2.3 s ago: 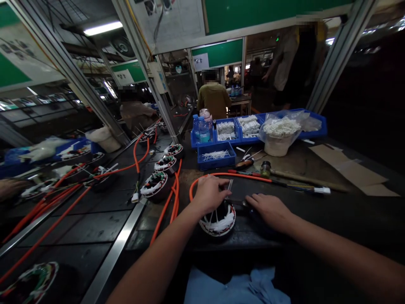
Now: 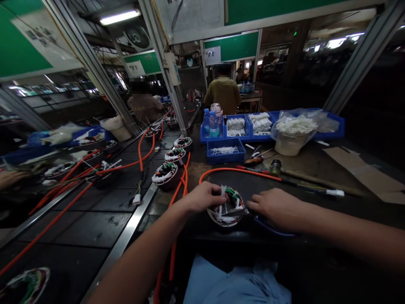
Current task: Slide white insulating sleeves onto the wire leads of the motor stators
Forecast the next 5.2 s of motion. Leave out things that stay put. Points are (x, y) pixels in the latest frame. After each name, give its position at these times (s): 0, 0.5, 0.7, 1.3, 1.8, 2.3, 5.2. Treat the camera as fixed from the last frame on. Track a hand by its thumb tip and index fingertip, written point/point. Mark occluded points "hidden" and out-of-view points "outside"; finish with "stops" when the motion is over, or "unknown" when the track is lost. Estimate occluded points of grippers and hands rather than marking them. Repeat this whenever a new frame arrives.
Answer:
motor stator with orange cable: (227, 209) (227, 209) (227, 209) (227, 209) (227, 209) (227, 202) (213, 201)
blue-handled scissors: (254, 216) (253, 216) (253, 214) (269, 204) (257, 196) stops
bunch of white cable tie tails: (223, 201) (215, 199) (216, 198) (200, 186) (220, 146) hidden hidden
left hand: (229, 201)/(231, 202) (224, 201)/(223, 204) (224, 201)/(223, 204) (207, 185)/(207, 185) (222, 142)/(221, 147) (238, 213)/(238, 204) (213, 201)/(214, 205)
right hand: (261, 212)/(252, 210) (261, 213)/(249, 209) (258, 210)/(247, 207) (272, 204)/(261, 196) (271, 186)/(261, 180) (273, 175)/(270, 176) unknown

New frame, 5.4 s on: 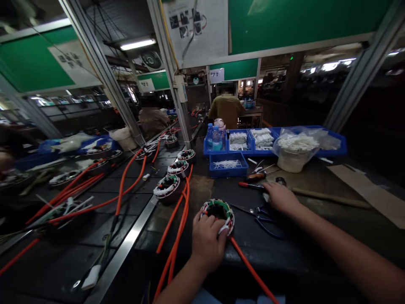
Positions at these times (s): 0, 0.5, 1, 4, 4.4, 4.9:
motor stator with orange cable: (218, 219) (214, 220) (214, 220) (214, 218) (215, 223) (158, 216)
red and green marker pen: (253, 186) (263, 240) (240, 260) (270, 222) (253, 190) (253, 190)
left hand: (228, 230)/(231, 224) (243, 253)/(236, 231) (226, 287)/(227, 297) (243, 264)/(233, 222) (218, 223)/(219, 234) (146, 214)/(156, 219)
right hand: (272, 197)/(262, 188) (267, 242)/(259, 234) (231, 253)/(234, 268) (267, 223)/(262, 212) (264, 210)/(261, 190) (266, 213)/(261, 198)

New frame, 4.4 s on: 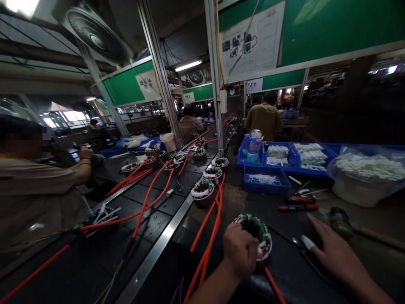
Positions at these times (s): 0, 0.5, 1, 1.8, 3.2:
motor stator with orange cable: (253, 238) (199, 214) (195, 213) (200, 202) (199, 205)
left hand: (258, 239)/(256, 251) (190, 210)/(195, 216) (194, 217)/(197, 216) (193, 206)/(196, 200) (195, 206)/(198, 204)
right hand: (312, 242)/(308, 216) (314, 246)/(307, 226) (313, 248)/(306, 230) (314, 246)/(305, 230) (254, 220)/(240, 213)

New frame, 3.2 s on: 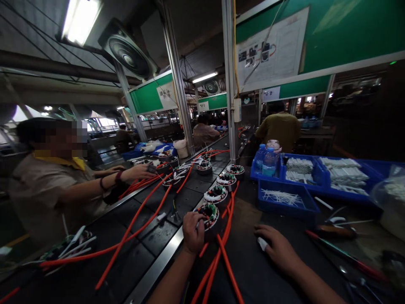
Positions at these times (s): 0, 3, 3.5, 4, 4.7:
motor stator with orange cable and white sleeved leads: (204, 167) (201, 166) (196, 219) outside (283, 259)
left hand: (202, 221)/(206, 219) (204, 158)/(203, 159) (199, 200)/(200, 205) outside (287, 301)/(293, 267)
right hand: (271, 248)/(254, 235) (266, 239)/(253, 229) (258, 184)/(249, 185) (249, 166)/(245, 162) outside

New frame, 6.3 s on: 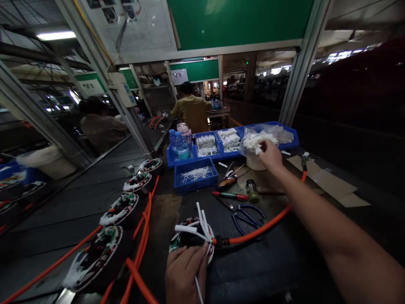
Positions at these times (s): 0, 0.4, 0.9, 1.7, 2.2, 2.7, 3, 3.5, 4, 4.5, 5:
motor stator with orange cable and white sleeved leads: (191, 245) (192, 246) (191, 257) (190, 254) (191, 250) (191, 256) (193, 251) (190, 251) (192, 250) (196, 253) (205, 245)
white cable tie: (261, 149) (263, 156) (232, 297) (207, 282) (202, 281) (214, 290) (214, 289) (215, 299) (202, 270) (205, 248) (208, 225)
left hand: (202, 257)/(211, 251) (206, 263)/(212, 250) outside/(173, 271) (202, 264)/(215, 258) (201, 265)/(213, 259) (212, 279)/(219, 272) (206, 273)/(208, 255) (207, 277)/(207, 266) (206, 274)/(205, 272) (183, 286)/(192, 253) (234, 275)/(215, 256)
right hand: (259, 152)/(257, 147) (263, 160)/(260, 155) outside (212, 276)/(213, 269) (213, 278)/(219, 268) (214, 287)/(219, 278) (229, 289)/outside (218, 262)/(199, 257) (202, 253)/(206, 256) (276, 236)/(264, 228) (284, 200)/(275, 187)

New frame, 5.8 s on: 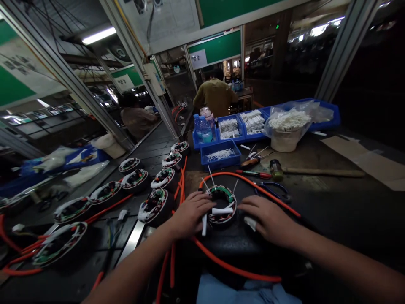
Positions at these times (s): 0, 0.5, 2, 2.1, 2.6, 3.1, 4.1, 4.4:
motor stator with orange cable and white sleeved leads: (219, 206) (222, 212) (224, 214) (224, 214) (223, 211) (223, 214) (223, 209) (223, 208)
left hand: (203, 221)/(218, 209) (223, 230)/(226, 215) (224, 230)/(226, 207) (225, 233)/(225, 208) (232, 230)/(225, 226) (221, 229)/(225, 213) (228, 224)/(228, 227) (228, 226)/(229, 219)
right hand: (258, 219)/(237, 208) (242, 219)/(231, 215) (240, 215)/(229, 217) (240, 214)/(230, 216) (229, 223)/(227, 225) (237, 214)/(235, 217) (235, 215)/(230, 217) (240, 213)/(232, 215)

